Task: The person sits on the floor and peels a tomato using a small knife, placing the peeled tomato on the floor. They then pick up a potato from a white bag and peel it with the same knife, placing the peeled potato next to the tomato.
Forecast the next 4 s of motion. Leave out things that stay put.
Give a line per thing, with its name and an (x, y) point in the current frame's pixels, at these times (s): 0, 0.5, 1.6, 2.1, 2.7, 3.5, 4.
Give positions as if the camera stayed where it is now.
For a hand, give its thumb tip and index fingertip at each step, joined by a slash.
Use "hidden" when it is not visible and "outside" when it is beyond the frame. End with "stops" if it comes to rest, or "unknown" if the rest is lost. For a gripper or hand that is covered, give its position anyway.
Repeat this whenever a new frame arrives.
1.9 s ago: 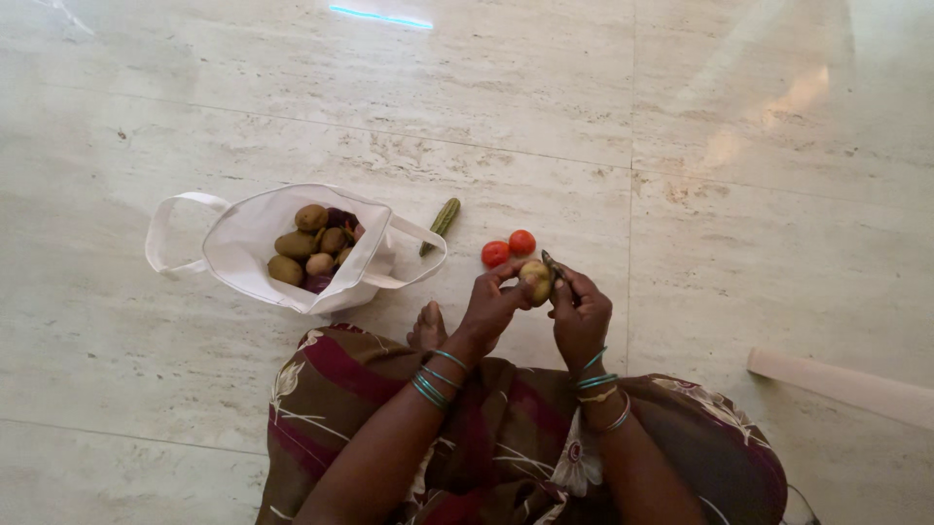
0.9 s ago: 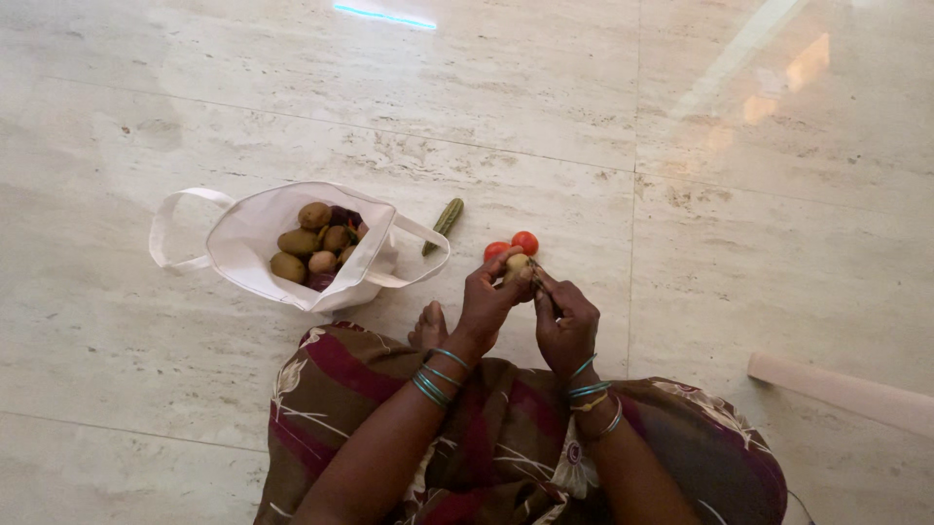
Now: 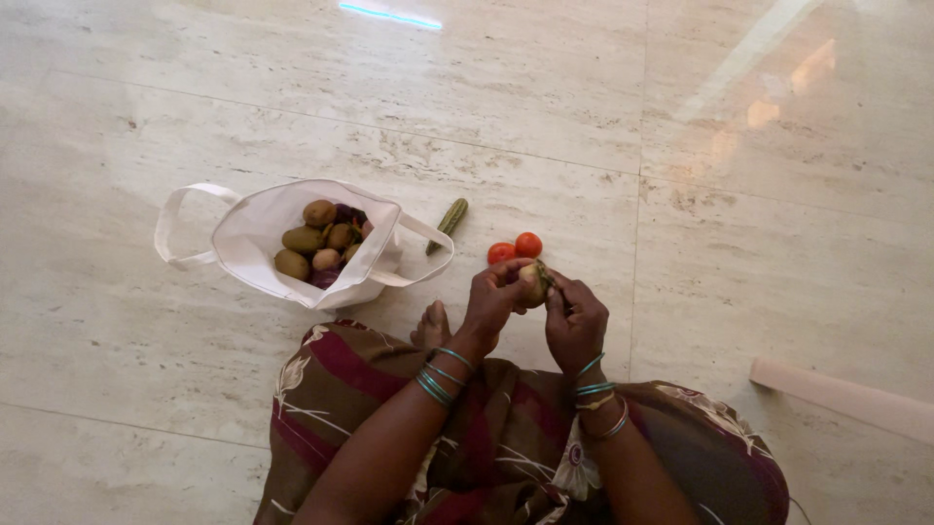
left hand: (530, 277)/(533, 262) (517, 265)/(528, 252) (536, 274)/(540, 258) (515, 262)/(528, 253) (518, 271)/(531, 258) (513, 269)/(518, 252) (535, 285)/(539, 269)
right hand: (552, 289)/(548, 268) (540, 292)/(539, 270) (559, 283)/(557, 262) (534, 297)/(529, 276) (558, 287)/(554, 269) (540, 299)/(539, 274) (567, 286)/(565, 266)

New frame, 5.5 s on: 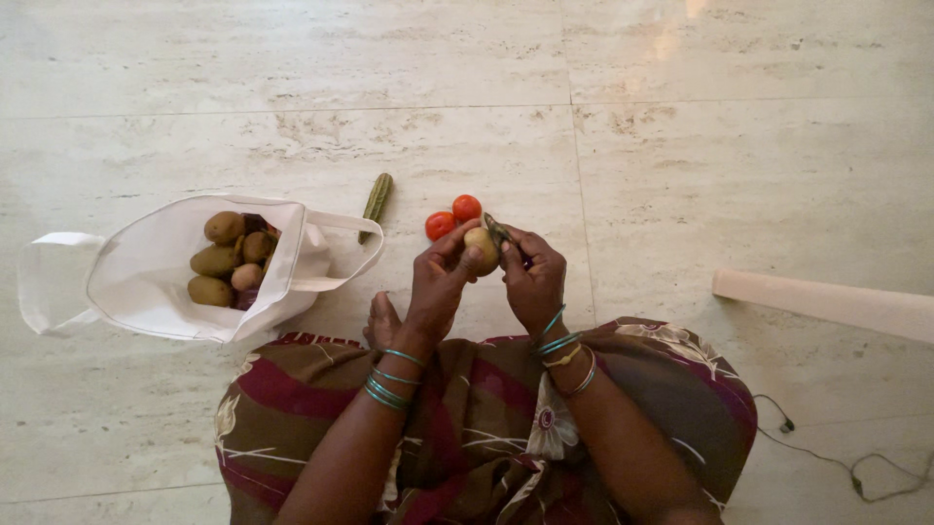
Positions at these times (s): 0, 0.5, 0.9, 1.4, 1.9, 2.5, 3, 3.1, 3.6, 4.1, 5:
small yellowish potato: (480, 249) (471, 248) (471, 244) (473, 246) (454, 233) (476, 243) (465, 234) (477, 243) (467, 239) (487, 252) (480, 255)
small dark peeling knife: (496, 232) (482, 239) (487, 233) (490, 233) (473, 240) (496, 235) (482, 233) (492, 234) (487, 239) (500, 233) (495, 237)
left hand: (478, 247)/(479, 223) (471, 247)/(471, 221) (458, 241)/(466, 218) (471, 245)/(471, 218) (443, 233)/(448, 214) (472, 247)/(473, 221) (461, 239)/(464, 216) (474, 248)/(474, 220) (466, 242)/(463, 215) (488, 261)/(485, 224) (471, 254)/(480, 234)
right hand: (505, 243)/(497, 227) (494, 250)/(483, 229) (496, 245)/(487, 225) (499, 243)/(488, 223) (480, 257)/(475, 230) (502, 241)/(493, 219) (485, 255)/(476, 231) (501, 247)/(491, 223) (492, 252)/(487, 227) (512, 237)/(500, 225) (504, 242)/(492, 230)

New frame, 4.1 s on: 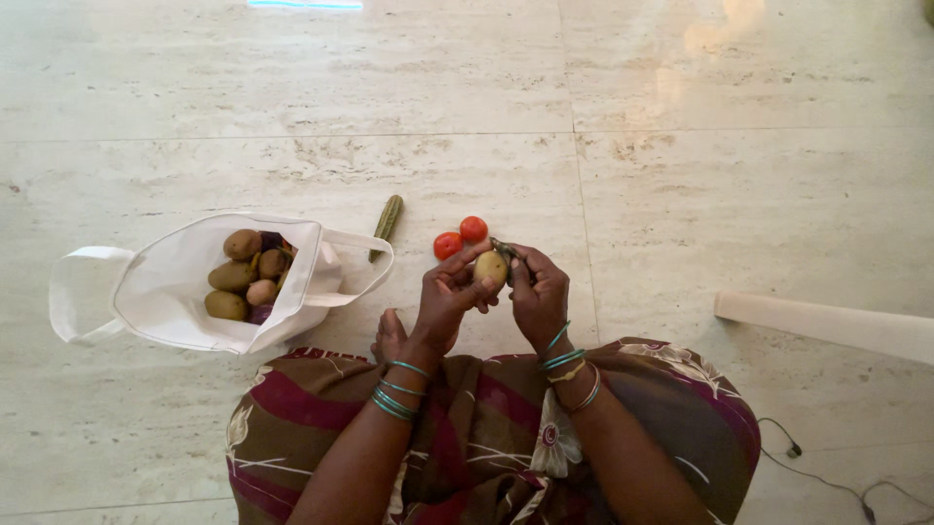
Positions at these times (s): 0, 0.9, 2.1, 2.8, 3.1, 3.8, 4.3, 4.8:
small yellowish potato: (490, 271) (484, 274) (483, 265) (470, 265) (477, 268) (484, 277) (477, 264) (486, 271)
small dark peeling knife: (504, 252) (499, 256) (500, 253) (488, 266) (493, 266) (499, 262) (491, 261) (500, 265)
left hand: (492, 280)/(489, 244) (475, 273)/(484, 253) (479, 263)/(482, 247) (470, 257)/(466, 248) (482, 264)/(471, 254) (471, 286)/(486, 246) (478, 274)/(474, 243) (491, 282)/(485, 246)
right hand: (515, 256)/(503, 245) (507, 262)/(496, 250) (509, 262)/(499, 251) (496, 281)/(489, 257) (499, 275)/(493, 252) (505, 269)/(497, 250) (494, 279)/(485, 257) (507, 270)/(498, 253)

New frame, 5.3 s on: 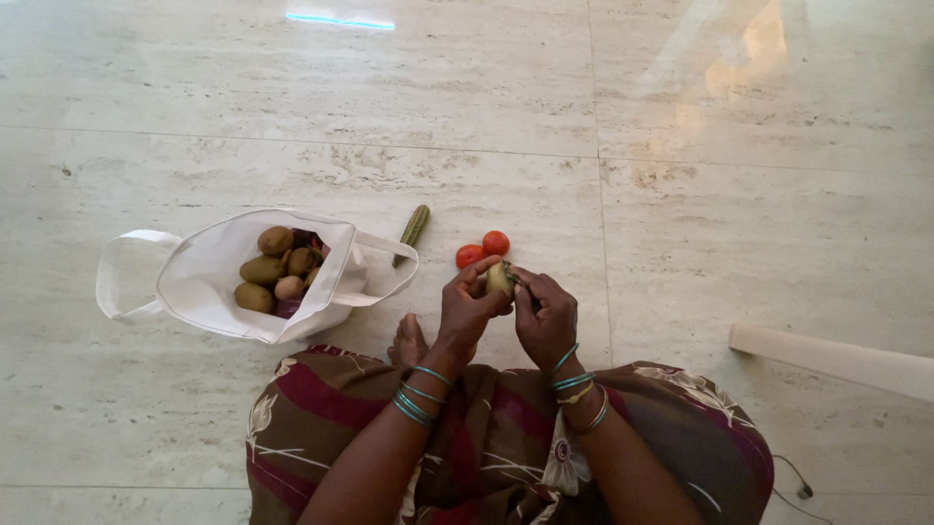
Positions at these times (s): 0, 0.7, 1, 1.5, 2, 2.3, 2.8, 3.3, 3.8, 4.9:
small dark peeling knife: (512, 274) (517, 274) (517, 270) (526, 269) (522, 275) (521, 281) (517, 288) (531, 270) (520, 272) (527, 265)
left hand: (507, 290)/(499, 258) (510, 294)/(504, 259) (509, 292)/(501, 256) (517, 296)/(510, 257) (500, 277)/(492, 250) (502, 274)/(490, 250) (499, 275)/(481, 248) (519, 286)/(507, 259) stops
right hand: (520, 284)/(512, 267) (525, 281)/(517, 265) (525, 279)/(518, 261) (536, 275)/(526, 263) (523, 281)/(515, 271) (517, 286)/(510, 277) (513, 291)/(505, 280) (535, 280)/(530, 264) (531, 282)/(522, 265) (538, 277)/(528, 261)

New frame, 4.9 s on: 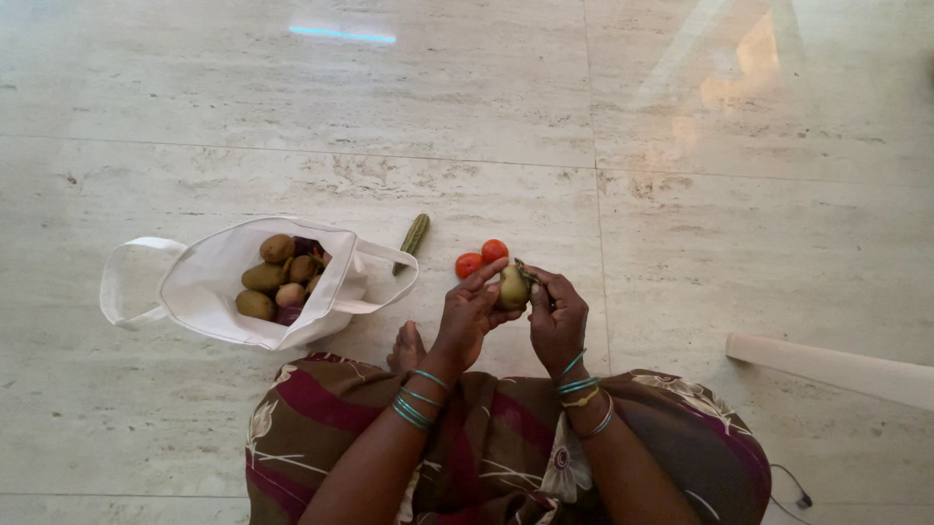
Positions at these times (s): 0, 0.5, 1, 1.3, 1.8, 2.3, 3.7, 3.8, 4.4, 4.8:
small yellowish potato: (512, 286) (499, 279) (503, 282) (506, 286) (496, 284) (498, 283) (497, 286) (493, 286) (496, 277) (507, 290)
left hand: (496, 285)/(505, 261) (498, 285)/(502, 263) (501, 283)/(503, 264) (503, 283)/(507, 267) (491, 276)/(498, 258) (494, 280)/(499, 261) (507, 299)/(502, 266) (501, 296)/(496, 261) (497, 282)/(499, 263) (515, 297)/(508, 273)
right hand: (536, 285)/(526, 269) (519, 295)/(511, 275) (523, 290)/(517, 268) (526, 289)/(519, 268) (519, 291)/(511, 270) (519, 293)/(513, 271) (518, 293)/(508, 274) (512, 292)/(502, 275) (520, 294)/(514, 271) (532, 287)/(524, 270)

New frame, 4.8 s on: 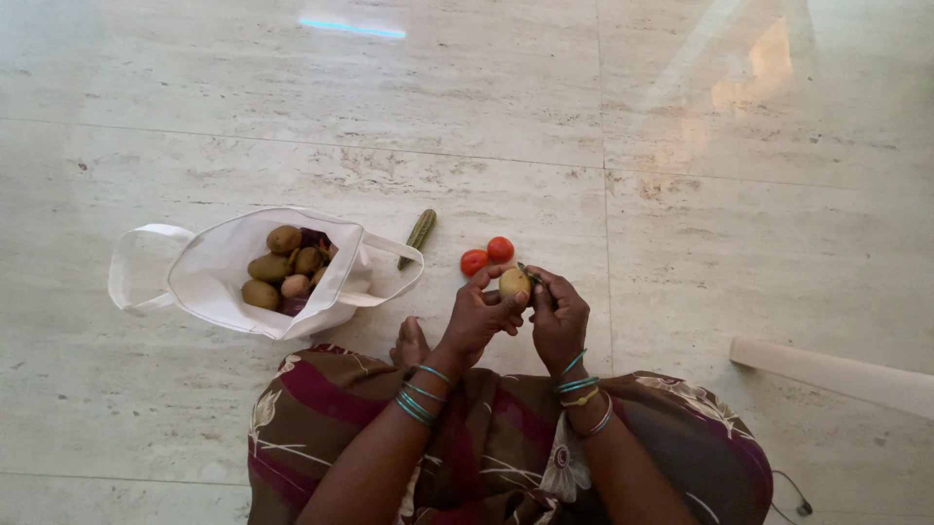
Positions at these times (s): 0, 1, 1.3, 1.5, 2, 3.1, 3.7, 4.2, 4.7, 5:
left hand: (521, 294)/(515, 270) (504, 284)/(502, 257) (513, 296)/(511, 264) (509, 291)/(505, 261) (510, 293)/(513, 266) (519, 300)/(512, 272) (504, 284)/(497, 264) (507, 285)/(499, 262) (517, 300)/(515, 269) (508, 286)/(503, 263)
right hand: (539, 285)/(532, 267) (517, 298)/(509, 275) (537, 284)/(528, 265) (527, 291)/(521, 268) (541, 282)/(532, 272) (544, 280)/(535, 268) (522, 292)/(518, 269) (534, 286)/(530, 267) (543, 281)/(531, 272) (535, 286)/(530, 268)

